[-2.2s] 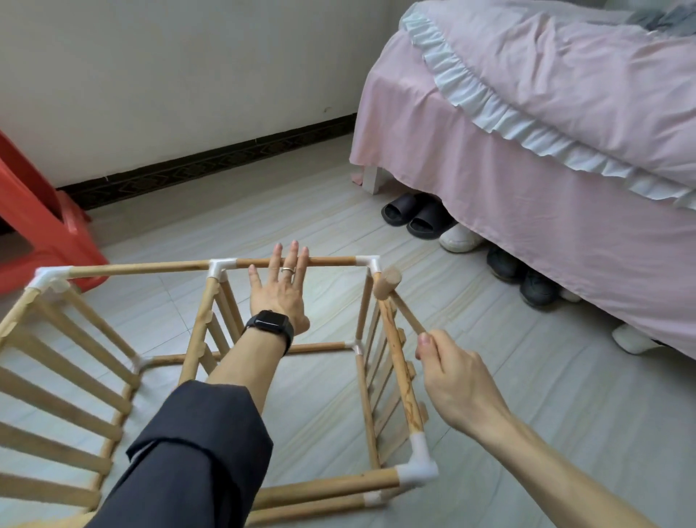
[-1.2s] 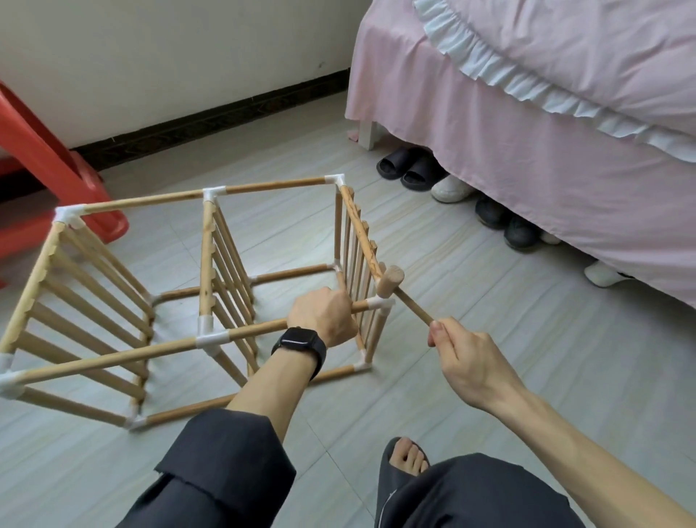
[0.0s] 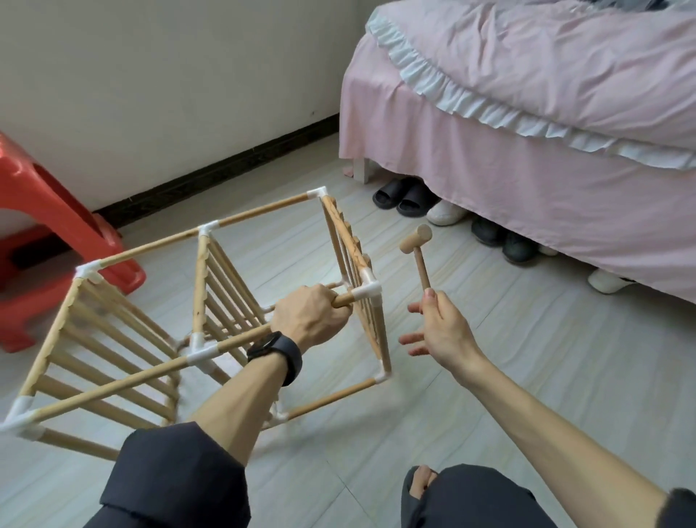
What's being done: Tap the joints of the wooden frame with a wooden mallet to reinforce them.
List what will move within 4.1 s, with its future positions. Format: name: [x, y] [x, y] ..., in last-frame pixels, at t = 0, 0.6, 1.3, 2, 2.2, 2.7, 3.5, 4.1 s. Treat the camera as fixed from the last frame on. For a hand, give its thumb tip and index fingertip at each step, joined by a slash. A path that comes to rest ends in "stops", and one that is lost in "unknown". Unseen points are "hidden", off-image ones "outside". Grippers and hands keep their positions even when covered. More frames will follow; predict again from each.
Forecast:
three-tier wooden slatted rack: [223, 316] [232, 283] [223, 321] [213, 321] [214, 321] [188, 319] [187, 302] [187, 305]
small wooden mallet: [420, 259] [308, 100] [149, 289] [94, 227] [148, 307] [205, 224] [324, 218] [295, 145]
left hand: [347, 297]/[333, 317] [243, 225]/[237, 263] [220, 327]/[218, 352] [220, 329]/[219, 354] [221, 330]/[216, 356] [57, 347]/[11, 355] [260, 232]/[262, 263] [262, 233]/[259, 261]
right hand: [426, 287]/[413, 304] [331, 148]/[314, 178] [208, 296]/[230, 325] [166, 285]/[193, 310] [202, 316]/[232, 340] [247, 252]/[255, 277] [362, 231]/[368, 256] [345, 185]/[352, 212]

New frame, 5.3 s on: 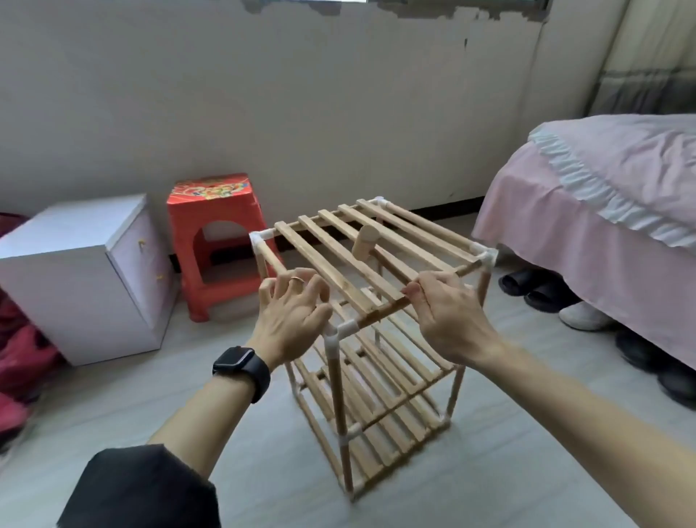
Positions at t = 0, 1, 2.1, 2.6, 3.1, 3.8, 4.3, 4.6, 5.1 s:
three-tier wooden slatted rack: [370, 343] [383, 322] [367, 332] [362, 329] [363, 336] [363, 336] [363, 336] [363, 336] [375, 321]
small wooden mallet: [382, 260] [532, 288] [487, 270] [522, 241] [469, 282] [425, 320] [404, 315] [472, 278] [547, 264]
left hand: [325, 307]/[328, 301] [446, 284]/[447, 278] [405, 288]/[410, 250] [407, 286]/[411, 248] [440, 206]/[448, 221] [416, 272]/[413, 299] [396, 263]/[394, 291] [438, 211]/[444, 245] [454, 304]/[432, 296]
right hand: [411, 283]/[407, 302] [562, 315]/[546, 332] [533, 286]/[530, 308] [557, 278]/[545, 293] [509, 309]/[501, 335] [458, 334]/[477, 368] [430, 330]/[424, 363] [507, 310]/[487, 335] [570, 294]/[547, 311]

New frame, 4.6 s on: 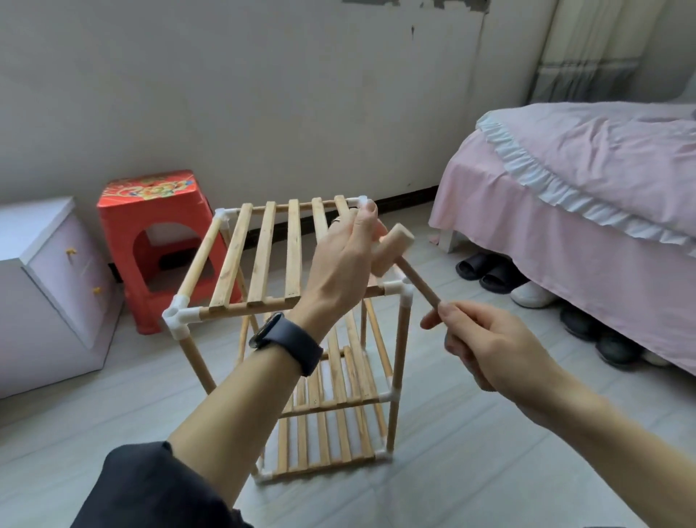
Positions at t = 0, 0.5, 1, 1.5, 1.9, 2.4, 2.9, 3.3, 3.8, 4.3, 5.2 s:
three-tier wooden slatted rack: [304, 337] [315, 324] [297, 340] [297, 323] [290, 337] [286, 333] [286, 337] [287, 337] [288, 341] [286, 335] [290, 342]
small wooden mallet: [409, 272] [481, 252] [435, 271] [423, 257] [409, 274] [424, 282] [402, 250] [423, 248] [463, 279] [452, 292] [411, 290]
left hand: [371, 205]/[381, 240] [400, 298]/[379, 292] [279, 323]/[295, 255] [363, 285]/[359, 254] [348, 301]/[339, 262] [336, 297]/[336, 263] [336, 297]/[336, 266] [337, 296]/[339, 264] [340, 295]/[339, 260] [338, 291]/[340, 260] [366, 250]/[362, 238]
right hand: [444, 302]/[426, 329] [504, 280]/[485, 299] [463, 291]/[450, 290] [452, 265]/[437, 266] [440, 283]/[434, 292] [449, 284]/[456, 296] [429, 259]/[425, 264] [445, 268]/[440, 285] [462, 305]/[441, 308] [448, 320]/[427, 325] [436, 313]/[417, 329]

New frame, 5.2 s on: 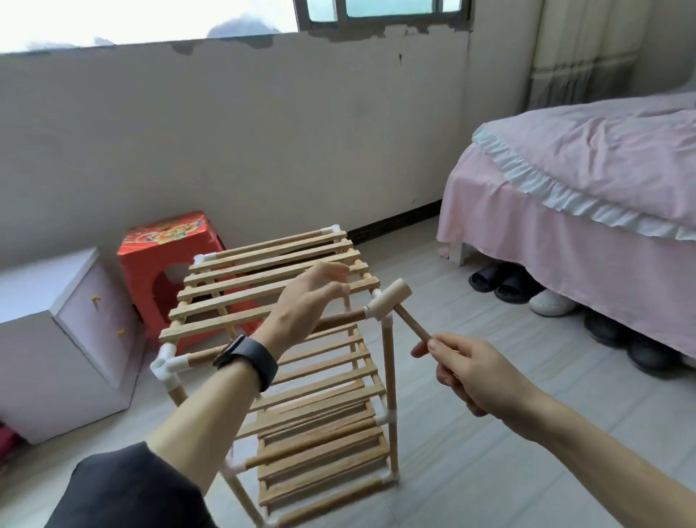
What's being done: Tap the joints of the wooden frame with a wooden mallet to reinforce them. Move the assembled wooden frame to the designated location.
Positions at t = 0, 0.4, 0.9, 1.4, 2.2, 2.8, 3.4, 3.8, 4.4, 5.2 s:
three-tier wooden slatted rack: [299, 370] [299, 370] [299, 370] [299, 370] [299, 370] [320, 363] [311, 359] [329, 349] [336, 354] [337, 371]
small wooden mallet: [406, 317] [315, 350] [205, 479] outside outside outside outside hidden hidden hidden
left hand: [355, 282]/[354, 269] [295, 305]/[300, 336] [188, 441]/[175, 480] outside outside [240, 458]/[234, 448] [233, 427]/[234, 428] [229, 338]/[239, 345] [257, 321]/[263, 328] [238, 458]/[255, 432]
right hand: [431, 339]/[414, 356] [338, 364]/[327, 382] [241, 467]/[248, 475] outside outside [311, 452]/[327, 460] [376, 369]/[379, 374] [384, 296]/[380, 309] [380, 285]/[377, 291] [436, 377]/[412, 388]

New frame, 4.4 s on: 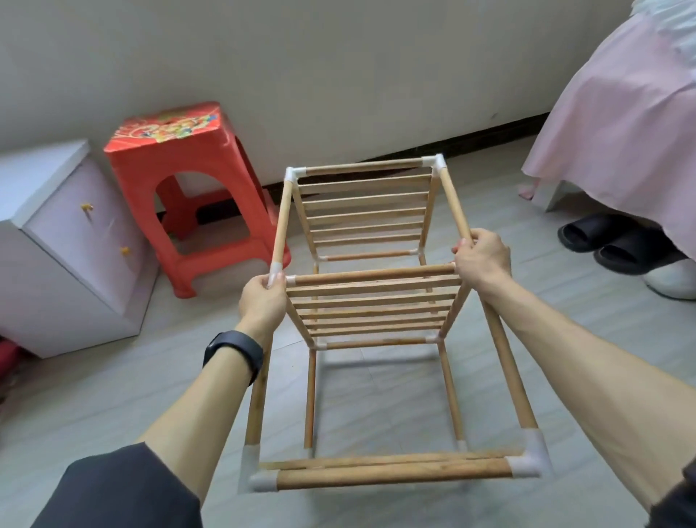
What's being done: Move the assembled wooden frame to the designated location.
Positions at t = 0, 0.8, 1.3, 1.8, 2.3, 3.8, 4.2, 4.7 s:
three-tier wooden slatted rack: [375, 310] [379, 336] [377, 316] [378, 235] [385, 214] hidden hidden hidden
left hand: [277, 270]/[285, 279] [240, 468]/[265, 435] [245, 411]/[253, 399] [229, 129]/[247, 154] outside/[246, 28] unknown
right hand: [466, 236]/[458, 244] [560, 411]/[507, 412] [545, 396]/[507, 378] [503, 94]/[484, 79] outside/[529, 35] unknown

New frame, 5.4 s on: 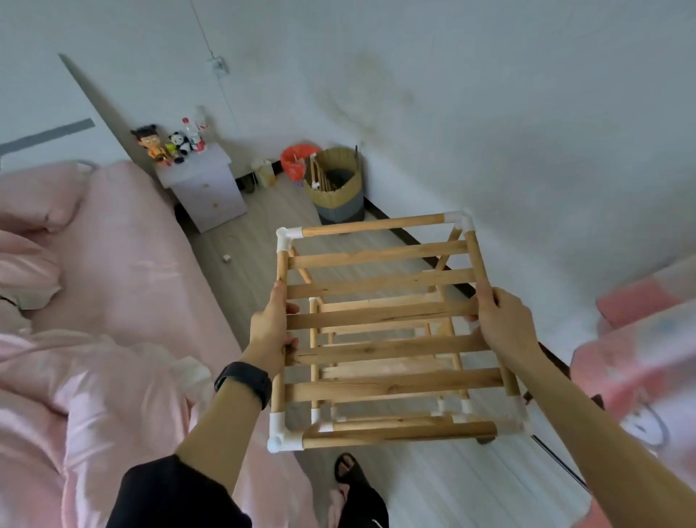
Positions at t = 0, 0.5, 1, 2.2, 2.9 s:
three-tier wooden slatted rack: [386, 332] [375, 229] [385, 181] [425, 215] [427, 220]
left hand: [277, 280]/[296, 309] [314, 186]/[318, 208] [352, 159]/[352, 165] [407, 193]/[407, 197] [410, 199]/[408, 201]
right hand: [480, 280]/[468, 310] [444, 214]/[433, 239] [440, 180]/[429, 198] [458, 228]/[449, 235] [463, 234]/[458, 240]

